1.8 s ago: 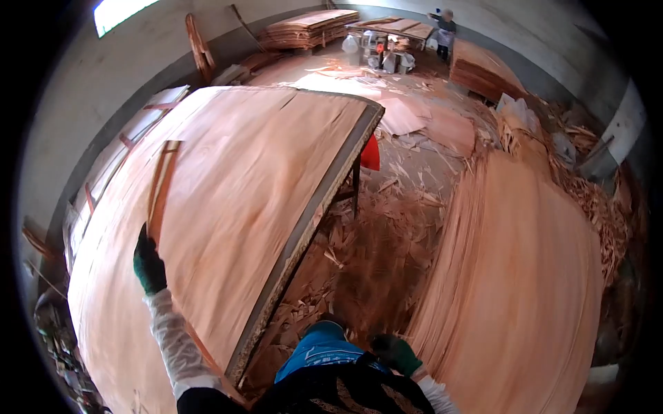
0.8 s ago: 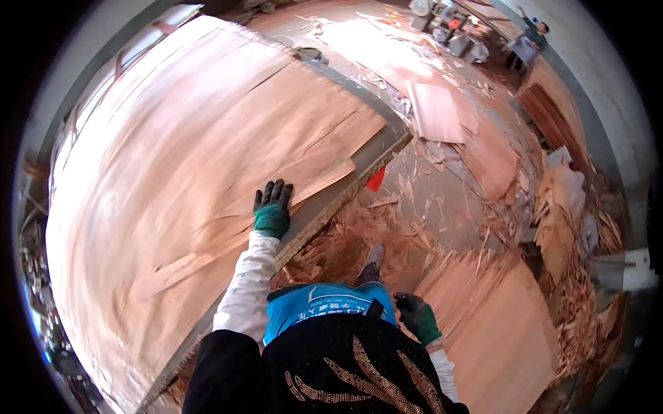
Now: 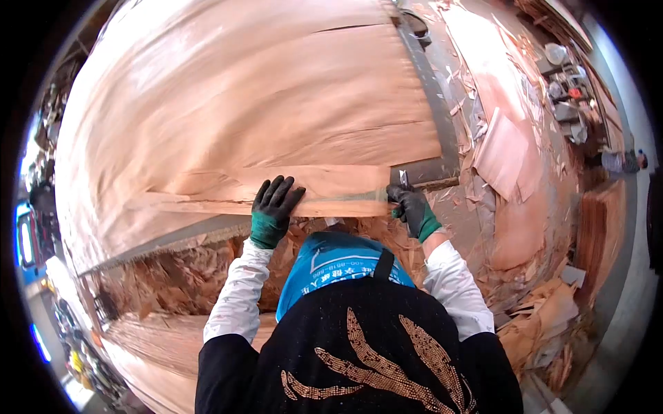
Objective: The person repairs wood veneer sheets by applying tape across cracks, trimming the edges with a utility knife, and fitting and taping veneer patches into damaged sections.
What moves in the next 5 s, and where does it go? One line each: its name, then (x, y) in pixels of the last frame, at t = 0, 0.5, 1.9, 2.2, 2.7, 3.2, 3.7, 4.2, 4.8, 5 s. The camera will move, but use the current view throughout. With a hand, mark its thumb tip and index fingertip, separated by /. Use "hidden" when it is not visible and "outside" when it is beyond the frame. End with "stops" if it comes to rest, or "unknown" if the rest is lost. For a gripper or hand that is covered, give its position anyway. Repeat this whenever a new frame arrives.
long veneer strip: (285, 191) (306, 192) (319, 173) (315, 174) (317, 169) (299, 175) (305, 168) (298, 166) (308, 176) (314, 175)
utility knife: (403, 181) (431, 166) (439, 120) (433, 131) (429, 117) (430, 112) (436, 114) (319, 142) (292, 143) (288, 145)
left hand: (288, 203)/(300, 188) (291, 208)/(296, 183) (338, 159)/(312, 146) (325, 157)/(298, 145) unknown
right hand: (392, 188)/(390, 192) (415, 176)/(416, 175) (431, 129)/(429, 124) (426, 138)/(424, 133) (426, 126)/(428, 127) (422, 123)/(424, 126) (427, 122)/(429, 125) (327, 148)/(319, 134) (300, 148)/(292, 138) (298, 150)/(290, 144)

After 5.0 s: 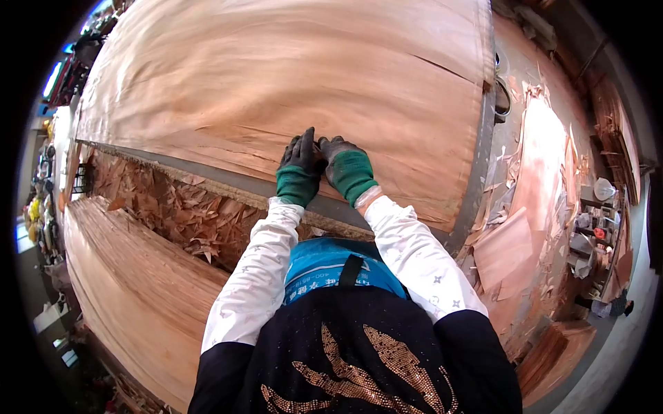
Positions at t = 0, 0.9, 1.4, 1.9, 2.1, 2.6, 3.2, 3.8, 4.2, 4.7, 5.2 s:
long veneer strip: (323, 181) (323, 181) (323, 181) (323, 181) (323, 181) (323, 181) (334, 176) (325, 172) (337, 185) stops
utility knife: (323, 147) (456, 196) (366, 143) (374, 151) (411, 168) (501, 200) (424, 201) (420, 203) (425, 202) hidden hidden
thin veneer offcuts: hidden hidden hidden hidden hidden hidden (325, 164) (323, 151) (233, 225) (278, 257) hidden
left hand: (322, 161)/(309, 129) (325, 177)/(336, 154) (323, 177)/(333, 152) (319, 178)/(330, 154) (318, 178)/(334, 154) (319, 176)/(335, 153) (310, 181)/(312, 171) (273, 166)/(276, 168) (230, 279)/(229, 282) (308, 305)/(304, 305) (313, 304)/(310, 298)
right hand: (329, 157)/(326, 146) (462, 200)/(454, 195) (360, 149)/(344, 145) (362, 156)/(357, 154) (413, 173)/(406, 168) (489, 207)/(491, 190) (395, 188)/(394, 176) (392, 189)/(393, 179) (394, 190)/(394, 178) (418, 177)/(401, 163) (525, 187)/(522, 182)

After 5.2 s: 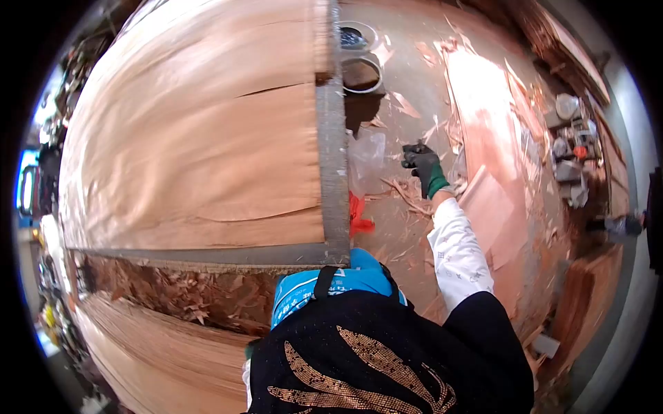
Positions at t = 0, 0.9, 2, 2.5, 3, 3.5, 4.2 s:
white perforated tape strip: hidden hidden (263, 149) (275, 141) (293, 134) (262, 129) (324, 71)
left hand: (258, 336)/(255, 332) (201, 291)/(197, 289) (199, 108)/(221, 92) (186, 163)/(178, 158) (365, 153)/(370, 142) (363, 119)/(370, 132) (359, 84)/(366, 67)
right hand: (405, 152)/(402, 148) (376, 157)/(369, 155) (326, 192)/(313, 178) (376, 164)/(378, 167) (396, 141)/(392, 140) (398, 104)/(396, 101) (374, 76)/(378, 81)

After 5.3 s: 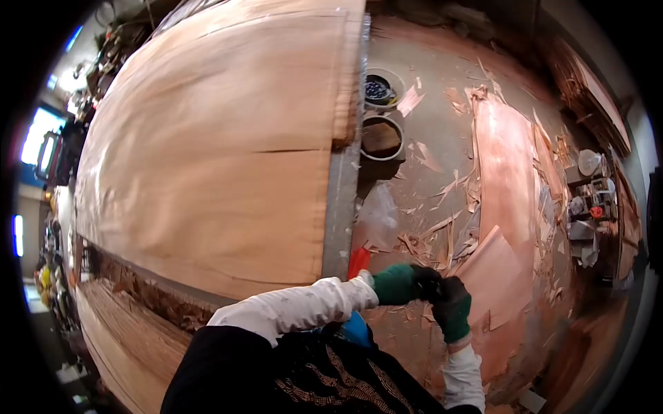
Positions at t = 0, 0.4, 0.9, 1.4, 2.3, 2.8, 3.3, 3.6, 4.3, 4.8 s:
white perforated tape strip: hidden hidden (285, 201) (289, 197) (282, 197) (283, 196) (283, 197) (278, 207) (190, 334) (299, 286)
left hand: (428, 293)/(442, 278) (361, 244)/(371, 226) (262, 163)/(264, 165) (264, 158)/(267, 160) (262, 161)/(264, 161) (263, 161)/(264, 159) (263, 161)/(263, 160) (252, 171)/(252, 175) (209, 351)/(211, 346) (295, 295)/(298, 282)
right hand: (431, 290)/(437, 282) (358, 235)/(361, 232) (292, 153)/(283, 146) (275, 157)/(261, 145) (293, 142)/(279, 133) (283, 154)/(273, 146) (279, 163)/(272, 151) (282, 161)/(272, 150) (316, 203)/(302, 190) (332, 284)/(316, 273)

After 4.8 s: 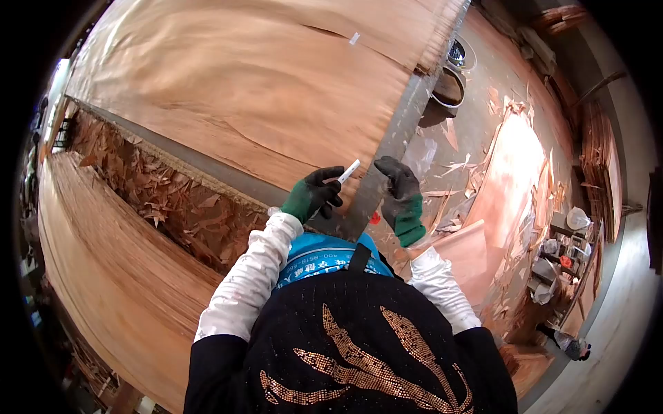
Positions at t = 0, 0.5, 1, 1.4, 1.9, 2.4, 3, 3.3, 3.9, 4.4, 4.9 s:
utility knife: hidden (396, 213) (348, 169) (338, 164) (278, 145) hidden hidden hidden hidden hidden hidden
white perforated tape strip: (344, 176) (333, 186) (263, 160) (213, 147) (210, 142) (243, 152) (197, 148) (266, 192) (305, 178) (278, 203) (235, 177)
large veneer sheet: (249, 62) (249, 62) (249, 62) (249, 62) (249, 62) (249, 62) (249, 62) (249, 62) (217, 56) (237, 48) (290, 7)
small veneer scrap: hidden hidden hidden hidden hidden hidden hidden hidden hidden (343, 159) (448, 248)
left hand: (338, 184)/(341, 172) (310, 195)/(311, 190) (270, 148)/(268, 136) (219, 139)/(220, 133) (201, 140)/(202, 140) (241, 147)/(247, 146) (185, 146)/(197, 150) (250, 203)/(254, 194) (301, 188)/(306, 175) (296, 180)/(307, 166) (229, 194)/(233, 184)
right hand: (387, 185)/(380, 165) (354, 194)/(346, 177) (297, 150)/(291, 134) (291, 152)/(286, 134) (236, 139)/(230, 126) (273, 154)/(267, 131) (298, 175)/(296, 155) (344, 213)/(341, 187) (384, 183)/(394, 166) (355, 180)/(359, 173) (458, 247)/(460, 233)

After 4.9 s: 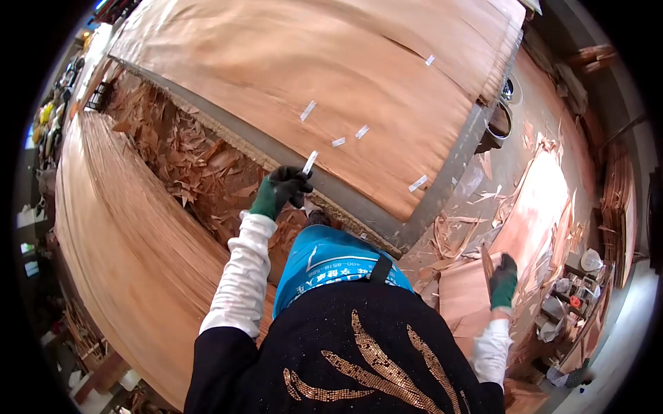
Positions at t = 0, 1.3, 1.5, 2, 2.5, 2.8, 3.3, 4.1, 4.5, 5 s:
utility knife: hidden hidden hidden hidden hidden hidden (116, 38) (104, 28) (105, 25) (118, 23)
white perforated tape strip: (309, 166) (166, 131) (130, 133) (78, 112) (60, 109) (60, 98) (73, 72) (89, 68) stops
split veneer piece: hidden (114, 40) (114, 40) (114, 40) (114, 40) (114, 40) (114, 40) (114, 17) (116, 19) (117, 23)
left hand: (300, 181)/(304, 173) (128, 145)/(133, 136) (94, 149)/(97, 139) unknown
right hand: (496, 267)/(499, 254) (319, 179)/(319, 164) (328, 183)/(324, 161) (142, 88)/(149, 90) (104, 83)/(105, 85) (105, 74)/(108, 72) (113, 38)/(119, 34) (107, 21)/(110, 19) (109, 19)/(110, 19) (124, 10)/(127, 9)

